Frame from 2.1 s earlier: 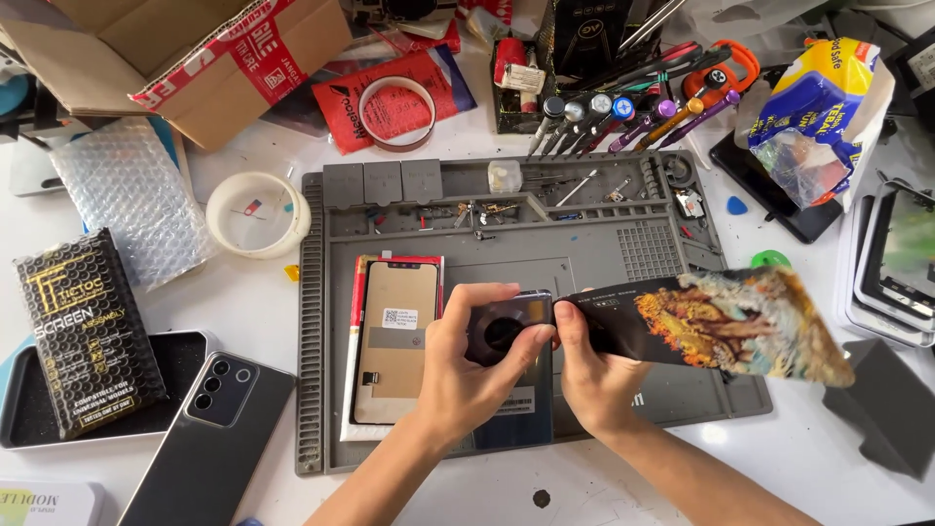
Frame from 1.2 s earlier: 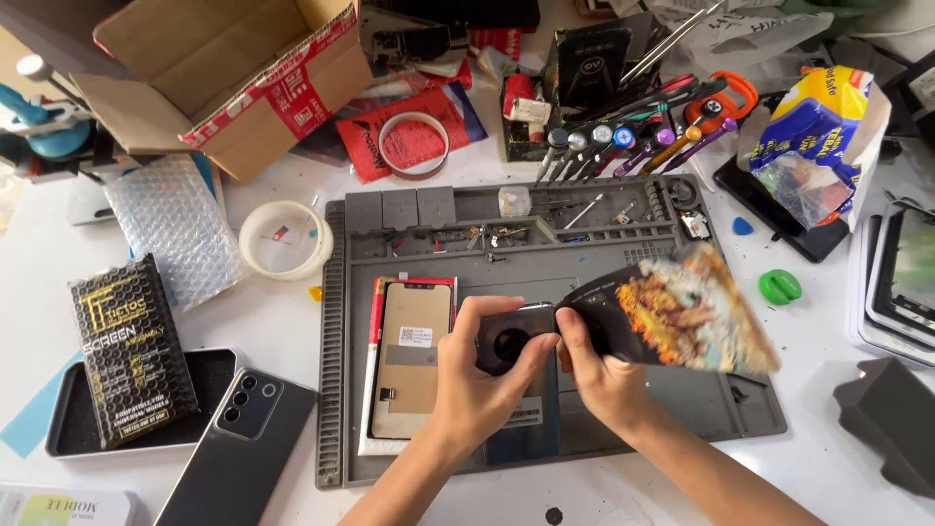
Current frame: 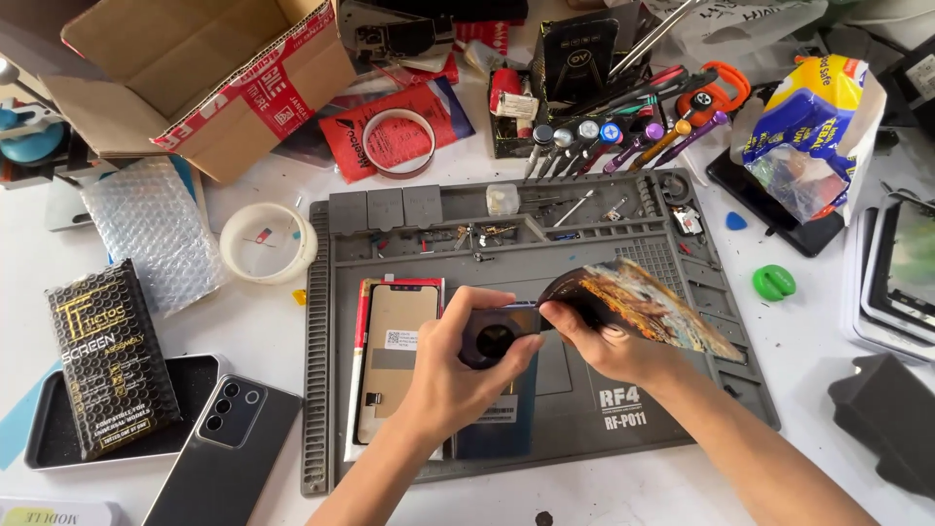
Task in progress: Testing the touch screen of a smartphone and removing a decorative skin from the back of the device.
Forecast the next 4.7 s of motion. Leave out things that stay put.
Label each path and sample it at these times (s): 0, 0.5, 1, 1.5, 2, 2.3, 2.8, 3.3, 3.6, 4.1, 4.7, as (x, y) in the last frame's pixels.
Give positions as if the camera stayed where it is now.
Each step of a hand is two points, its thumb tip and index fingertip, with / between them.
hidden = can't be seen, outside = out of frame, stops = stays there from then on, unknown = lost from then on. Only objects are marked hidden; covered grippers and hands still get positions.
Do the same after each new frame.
decorative printed phone skin sheet: (640, 307) (620, 349) (611, 323) (650, 282) (672, 315) (666, 342) (603, 379) (599, 374) (572, 401) (637, 289) (681, 344)
left hand: (537, 342)/(508, 310) (539, 343)/(521, 310) (540, 346)/(523, 304) (536, 348)/(507, 313) (549, 349)/(506, 315) (544, 352)/(504, 316) (539, 363)/(533, 320) (545, 362)/(515, 322) (531, 378)/(528, 332) (547, 365)/(515, 321) (556, 369)/(515, 329)
right hand: (539, 312)/(583, 339) (553, 304)/(582, 338) (558, 300)/(560, 309) (559, 310)/(578, 323) (565, 309)/(563, 309) (561, 320)/(585, 304) (554, 325)/(591, 344) (560, 318)/(568, 338) (573, 326)/(581, 341) (557, 320)/(560, 318) (568, 326)/(574, 321)

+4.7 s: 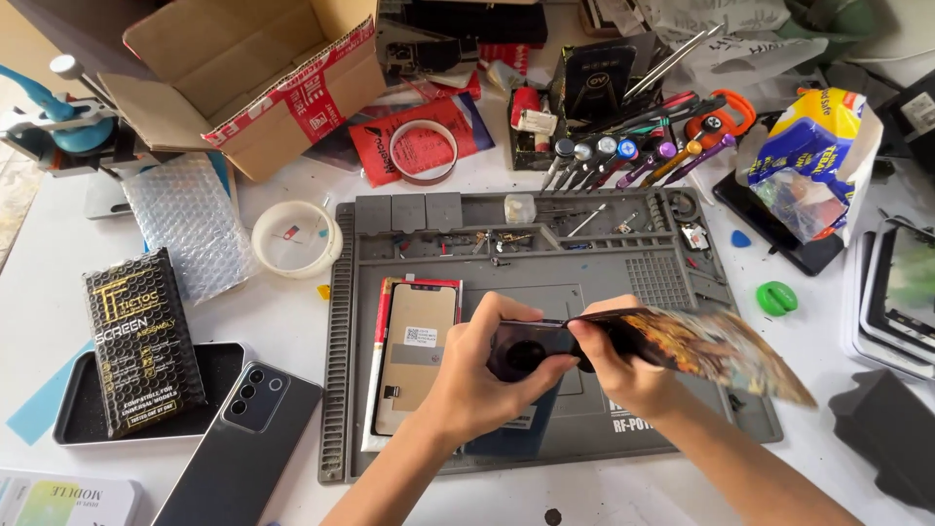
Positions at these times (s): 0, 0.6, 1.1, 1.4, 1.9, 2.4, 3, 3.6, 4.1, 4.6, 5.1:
blue smartphone with round camera: (517, 387) (516, 401) (505, 394) (523, 383) (534, 381) (532, 367) (541, 377) (549, 376) stops
decorative printed phone skin sheet: (690, 346) (664, 326) (670, 334) (682, 349) (709, 398) (714, 330) (699, 409) (715, 380) (708, 383) (725, 391) (704, 399)
left hand: (570, 365)/(532, 326) (564, 377)/(535, 340) (560, 365)/(527, 333) (570, 368)/(538, 327) (565, 366)/(535, 343) (560, 367)/(531, 328) (559, 372)/(539, 347) (560, 370)/(544, 345) (558, 359)/(546, 353) (573, 373)/(590, 350) (561, 373)/(589, 354)
right hand: (582, 326)/(587, 322) (564, 335)/(568, 336) (560, 322)/(565, 325) (579, 335)/(585, 320) (608, 344)/(602, 340) (587, 345)/(586, 344) (599, 375)/(590, 362) (594, 373)/(591, 374) (586, 360)/(583, 369) (594, 385)/(596, 392) (590, 395)/(583, 404)

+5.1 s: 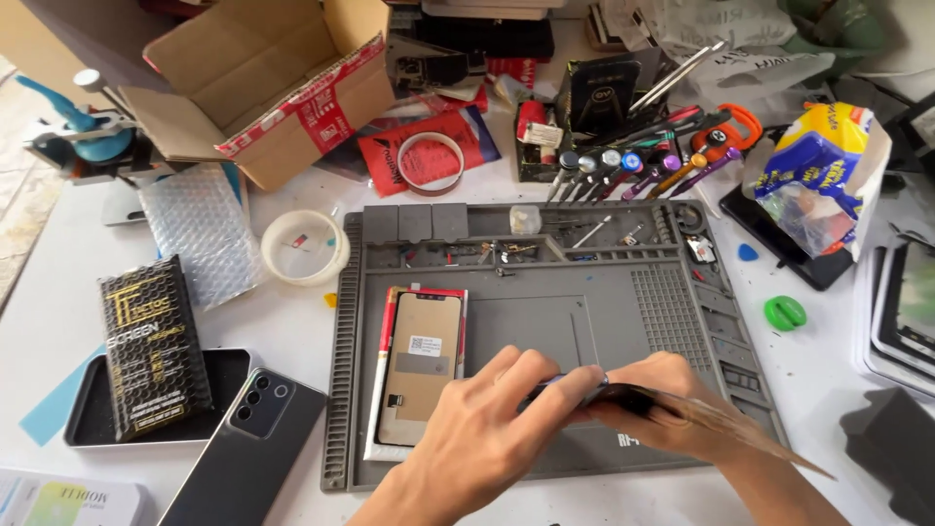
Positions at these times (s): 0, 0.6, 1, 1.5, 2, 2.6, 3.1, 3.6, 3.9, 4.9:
blue smartphone with round camera: (552, 394) (550, 400) (568, 402) (532, 399) (528, 402) (534, 410) (537, 426) (534, 423) (532, 416) (522, 373)
decorative printed phone skin sheet: (709, 418) (695, 427) (678, 389) (629, 500) (616, 502) (644, 443) (646, 462) (633, 467) (632, 463) (633, 344)
left hand: (563, 389)/(591, 370) (572, 389)/(586, 368) (575, 396)/(585, 370) (553, 406)/(539, 369) (551, 408)/(537, 377) (579, 433)/(521, 393) (583, 433)/(524, 408) (583, 432)/(525, 409) (578, 428)/(512, 409) (489, 328)/(528, 297)
right hand: (592, 412)/(586, 420) (588, 411)/(609, 419) (587, 415)/(580, 414) (592, 441)/(566, 411) (578, 447)/(568, 424) (581, 428)/(582, 426) (583, 432)/(580, 440) (572, 437)/(597, 447) (562, 433)/(595, 443) (572, 420)/(560, 344)

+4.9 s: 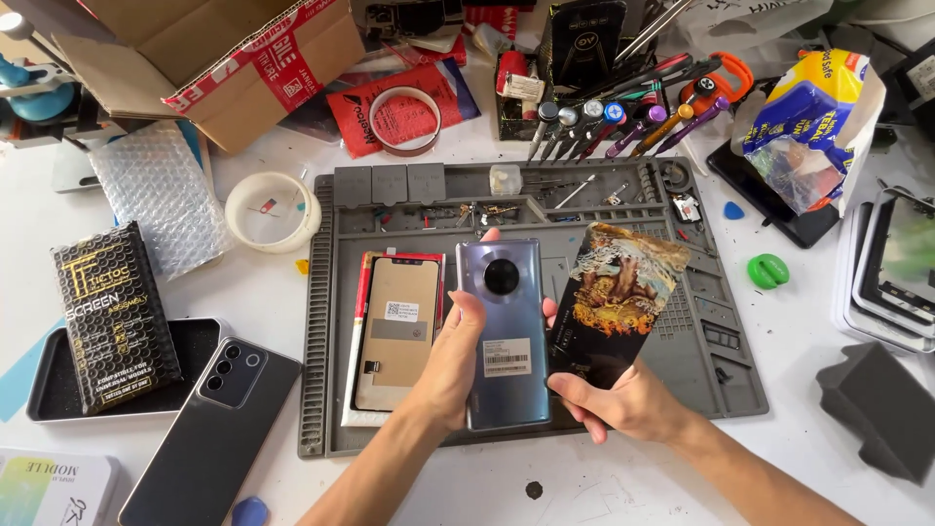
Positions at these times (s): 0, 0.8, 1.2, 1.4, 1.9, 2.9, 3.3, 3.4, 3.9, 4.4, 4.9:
blue smartphone with round camera: (503, 335) (506, 336) (497, 331) (505, 328) (486, 324) (475, 311) (472, 317) (473, 316) (515, 303) (529, 326) (546, 326)
decorative printed phone skin sheet: (617, 304) (620, 322) (628, 326) (623, 314) (643, 313) (648, 308) (685, 329) (684, 334) (741, 283) (736, 368) (762, 355)
left hand: (467, 289)/(510, 258) (451, 285)/(504, 234) (454, 281)/(486, 226) (501, 295)/(507, 266) (417, 275)/(528, 298) (411, 267)/(505, 273) (414, 286)/(488, 277) (412, 287)/(487, 276) (497, 307)/(504, 313) (486, 333)/(494, 319) (543, 325)/(525, 323)
right hand: (554, 380)/(544, 305) (558, 408)/(549, 316) (552, 395)/(552, 348) (555, 392)/(549, 403) (557, 368)/(548, 384) (557, 369)/(557, 413) (572, 361)/(548, 379) (572, 363)/(547, 384) (618, 328)/(607, 329) (629, 327)/(614, 327) (645, 322)/(630, 322)

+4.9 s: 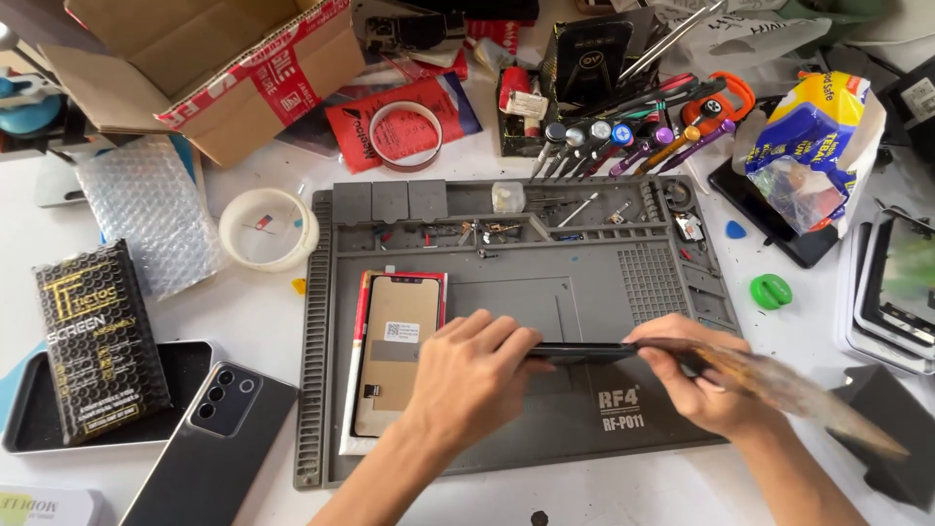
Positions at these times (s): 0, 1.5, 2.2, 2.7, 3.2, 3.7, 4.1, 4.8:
blue smartphone with round camera: (548, 352) (529, 362) (536, 364) (529, 343) (533, 344) (535, 358) (540, 367) (557, 367)
decorative printed phone skin sheet: (767, 384) (762, 413) (726, 450) (716, 418) (698, 405) (686, 487) (693, 484) (764, 394)
left hand: (545, 350)/(526, 349) (539, 375)/(602, 374) (560, 376)/(602, 370) (579, 350)/(598, 329) (579, 347)/(596, 332) (524, 362)/(510, 384) (518, 372)/(525, 383) (569, 386)/(575, 353)
right hand: (647, 348)/(632, 347) (631, 373)/(627, 377) (634, 378)/(625, 376) (629, 359)/(624, 363) (629, 361)/(622, 363) (632, 389)/(632, 393) (633, 383)/(640, 390) (641, 367)/(628, 365)

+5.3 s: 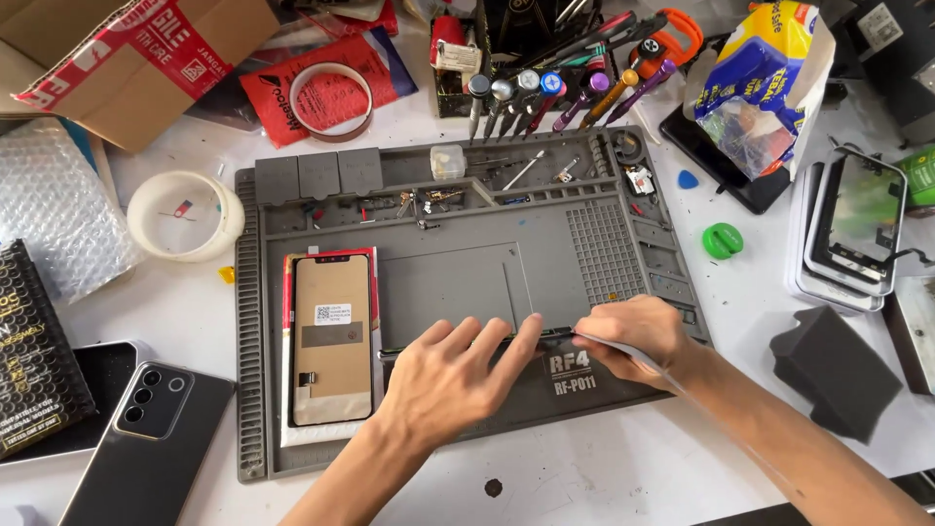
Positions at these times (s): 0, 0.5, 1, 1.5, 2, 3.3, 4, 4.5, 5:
decorative printed phone skin sheet: (679, 387) (677, 384) (661, 391) (647, 430) (585, 429) (662, 268) (615, 416) (631, 419) (635, 366)
right hand: (579, 337)/(580, 335) (585, 347)/(578, 348) (585, 355)/(575, 351) (589, 351)/(584, 352) (599, 352)/(622, 352) (607, 364)/(603, 316) (581, 343)/(578, 343) (580, 341)/(576, 344) (582, 338)/(584, 353)

